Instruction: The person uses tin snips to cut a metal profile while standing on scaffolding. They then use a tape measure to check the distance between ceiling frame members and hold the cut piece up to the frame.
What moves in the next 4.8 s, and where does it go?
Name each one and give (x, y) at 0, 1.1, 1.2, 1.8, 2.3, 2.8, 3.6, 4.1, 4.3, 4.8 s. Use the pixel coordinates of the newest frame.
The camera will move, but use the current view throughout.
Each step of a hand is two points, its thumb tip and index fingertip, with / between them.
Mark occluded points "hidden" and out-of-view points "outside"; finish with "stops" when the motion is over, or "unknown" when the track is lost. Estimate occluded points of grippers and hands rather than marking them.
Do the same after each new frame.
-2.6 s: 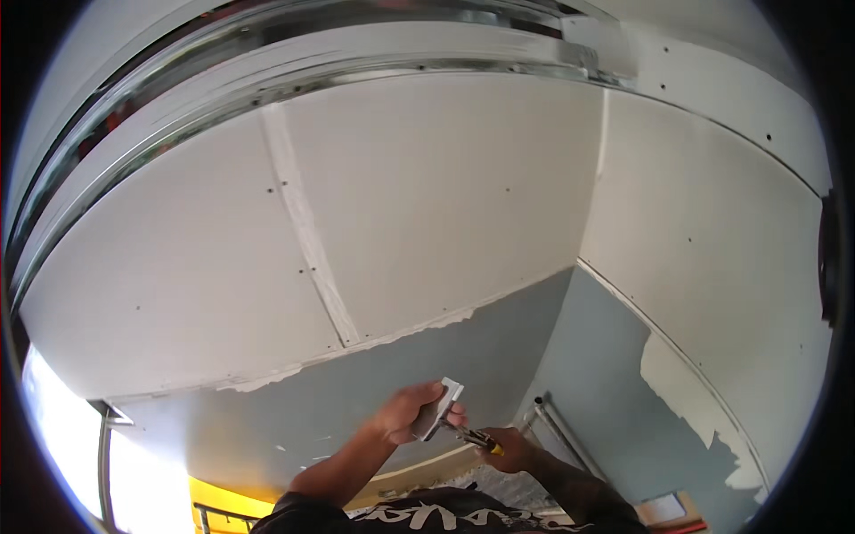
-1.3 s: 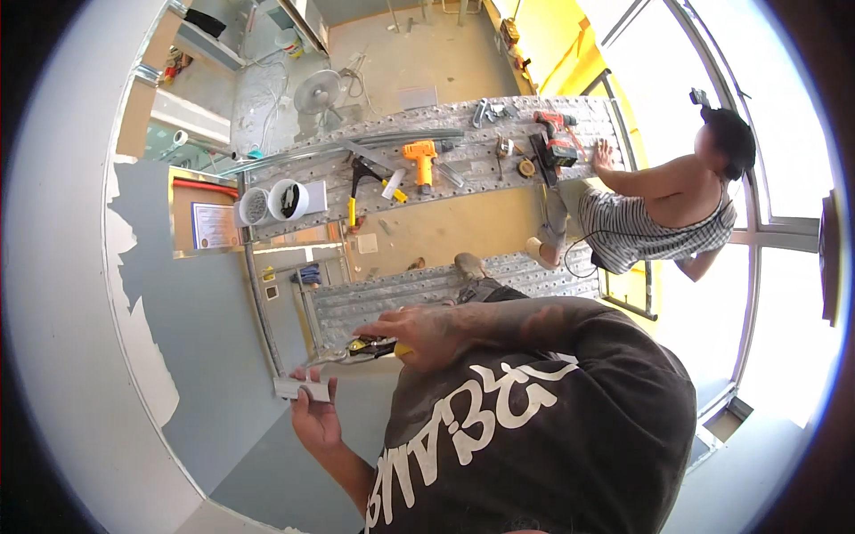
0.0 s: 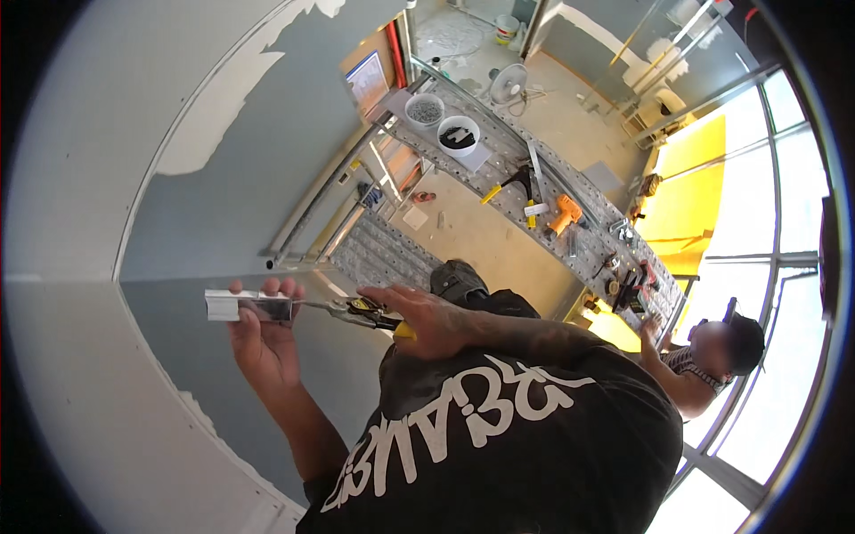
yellow-handled tin snips: (367, 314) (325, 114) (336, 110) (473, 170) (509, 159) (499, 171) (501, 214) (461, 200) (489, 237) (582, 274)
short metal profile piece: (250, 307) (236, 148) (246, 143) (309, 161) (306, 199) (318, 199) (348, 163) (373, 143) (407, 143) (485, 215)
left hand: (242, 316)/(239, 282) (233, 160)/(235, 156) (244, 152)/(246, 150) (305, 172)/(306, 167) (299, 215)/(301, 211) (311, 214)/(313, 209) (346, 172)/(349, 169) (378, 145)/(382, 142) (409, 153)/(411, 153) (473, 221)/(470, 219)
right hand: (402, 339)/(367, 286) (333, 184)/(318, 141) (338, 179)/(329, 136) (452, 195)/(476, 190) (499, 162)/(503, 167) (487, 177)/(497, 181) (479, 229)/(493, 232) (441, 219)/(466, 216) (467, 246)/(492, 256) (558, 265)/(556, 277)

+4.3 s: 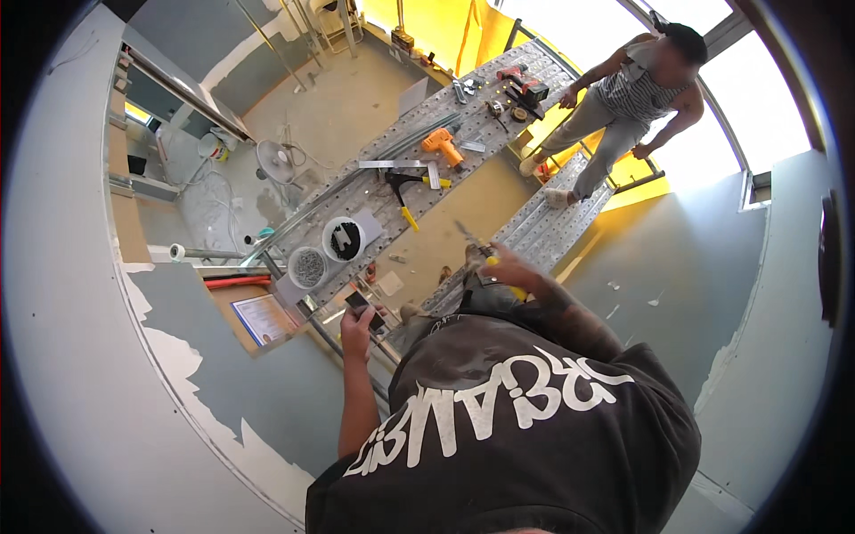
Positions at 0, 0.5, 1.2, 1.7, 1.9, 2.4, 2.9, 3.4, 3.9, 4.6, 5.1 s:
yellow-handled tin snips: (486, 254) (509, 151) (468, 125) stops
short metal profile piece: (365, 311) (437, 242) (391, 206) (407, 192) stops
black and yellow tape measure: (518, 113) (518, 113) (513, 115) (522, 122) (529, 154) (601, 158) (619, 189) (670, 184) (669, 154) (650, 139) (572, 91)
left hand: (371, 308)/(370, 306) (440, 249)/(436, 251) (397, 205)/(387, 207) (430, 192)/(426, 192) (514, 161)/(512, 162) (441, 96)/(440, 99) (473, 82)/(479, 86) (462, 37)/(473, 40) (531, 48)/(534, 50) (560, 73)/(566, 79) (562, 235)/(547, 257)
right hand: (481, 271)/(489, 245) (492, 169)/(501, 173) (508, 129)/(513, 110) (519, 135)/(516, 126) (530, 164)/(520, 147) (589, 186)/(581, 173) (611, 206)/(604, 203) (656, 208)/(649, 201) (661, 181)/(655, 179) (646, 157)/(636, 149) (567, 95)/(567, 85)

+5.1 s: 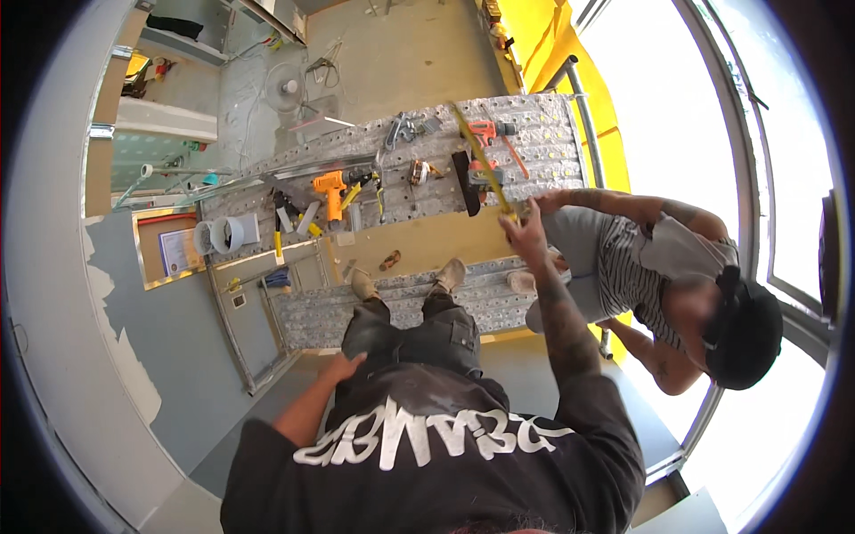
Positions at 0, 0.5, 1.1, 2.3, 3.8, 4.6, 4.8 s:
black and yellow tape measure: (512, 219) (535, 147) (529, 152) hidden hidden hidden hidden
silver and orange tape measure: (418, 172) (418, 172) (428, 169) (481, 330) (497, 452) (495, 372) hidden
left hand: (364, 356)/(346, 357) (363, 414)/(358, 417) (365, 419)/(358, 422) (475, 313)/(489, 289) outside outside outside
right hand: (502, 220)/(531, 200) (507, 142)/(527, 138) (420, 179)/(421, 166) (455, 347)/(506, 295) (489, 418)/(497, 411) (491, 352)/(497, 341) (499, 366)/(505, 356)

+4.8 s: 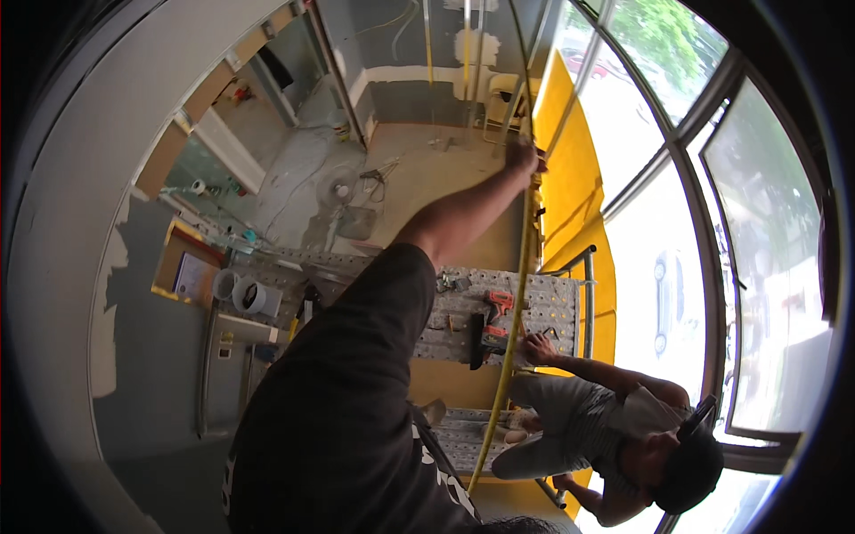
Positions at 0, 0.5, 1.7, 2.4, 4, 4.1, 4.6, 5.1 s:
silver and orange tape measure: hidden hidden (494, 260) (495, 256) (497, 453) (491, 464) (492, 458) (471, 448)
left hand: (534, 144)/(538, 147) (527, 100)/(530, 99) (521, 52)/(522, 47) (541, 59)/(544, 60) (439, 383)/(441, 376) (384, 336)/(386, 332) (307, 425)/(304, 422) (310, 386)/(307, 387)
right hand: (466, 491)/(472, 486) (459, 487)/(464, 482) (485, 271)/(492, 267) (491, 272)/(498, 266) (497, 463)/(507, 451) (489, 462)/(499, 451) (477, 473)/(496, 456) (461, 464)/(485, 442)

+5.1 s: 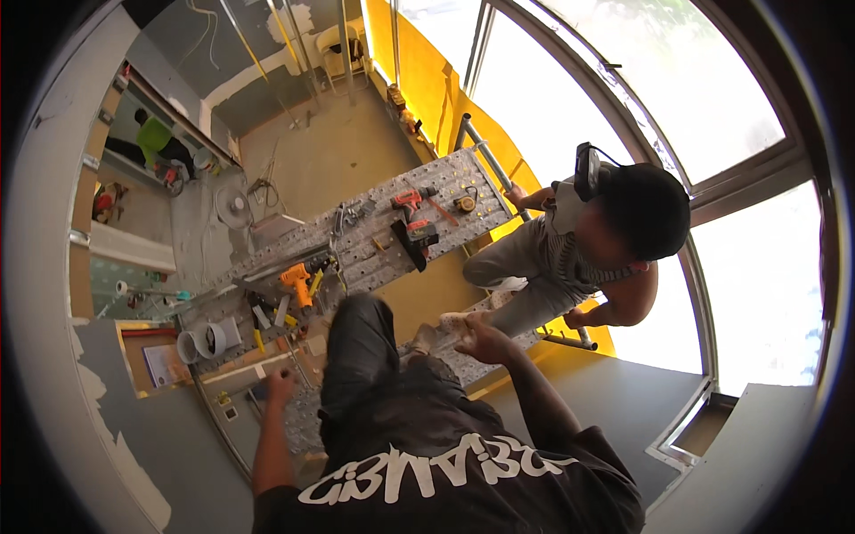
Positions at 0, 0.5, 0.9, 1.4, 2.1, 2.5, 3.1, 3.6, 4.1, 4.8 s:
silver and orange tape measure: (457, 328) (566, 309) hidden hidden hidden hidden hidden hidden (292, 410) (274, 400)
left hand: (295, 374)/(294, 377) (310, 421)/(312, 421) (289, 431)/(293, 431) (298, 446)/(300, 446) (322, 423)/(323, 421) (315, 420)/(319, 421) (320, 427)/(321, 432) (321, 403)/(322, 404) (296, 408)/(298, 405) (278, 415)/(277, 406)
right hand: (458, 348)/(465, 316) (549, 316)/(563, 289) (547, 340)/(557, 329) (475, 396)/(485, 381) (477, 361)/(482, 354) (485, 361)/(494, 361) (481, 367)/(487, 361) (442, 359)/(441, 350) (300, 417)/(301, 407) (286, 415)/(285, 409)

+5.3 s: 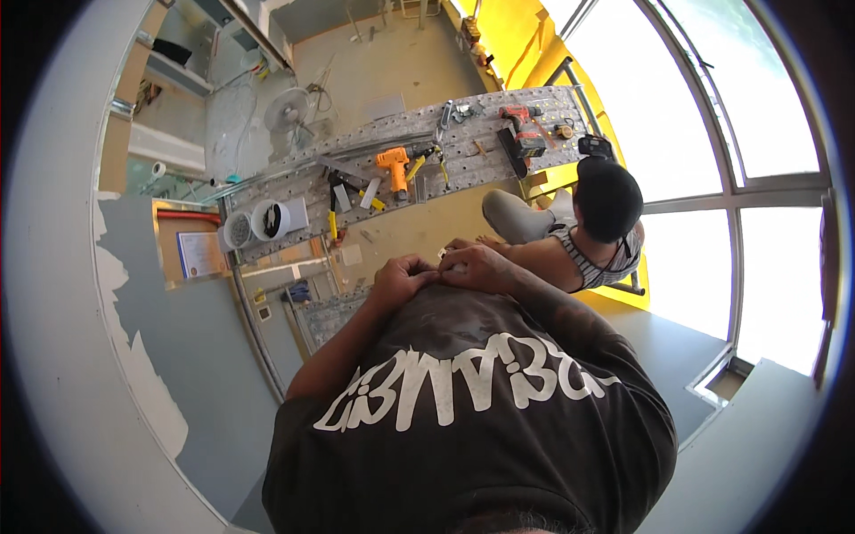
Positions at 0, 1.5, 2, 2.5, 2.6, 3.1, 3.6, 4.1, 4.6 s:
yellow-handled tin snips: (426, 158) (425, 157) (427, 150) (423, 261) (416, 277) (415, 288) (438, 273) (424, 253) (396, 314)
short metal profile piece: (342, 198) (342, 198) (339, 192) (334, 260) (332, 276) (324, 261) (351, 278) (373, 340) (383, 375)
silver and orange tape measure: (446, 258) (463, 163) stops
left hand: (433, 277)/(430, 274) (361, 269)/(358, 273) (349, 198)/(339, 201) (335, 259)/(337, 258) (329, 279)/(333, 275) (352, 261)/(349, 267) (370, 270)/(372, 277) (363, 320)/(370, 327) (371, 353)/(378, 361)
right hand: (447, 275)/(443, 270) (441, 166)/(454, 157) (442, 173)/(448, 165) (457, 263)/(439, 250) (454, 278)/(436, 265) (422, 322)/(447, 274) (441, 299)/(445, 252) (438, 267)/(408, 238) (414, 324)/(381, 292)

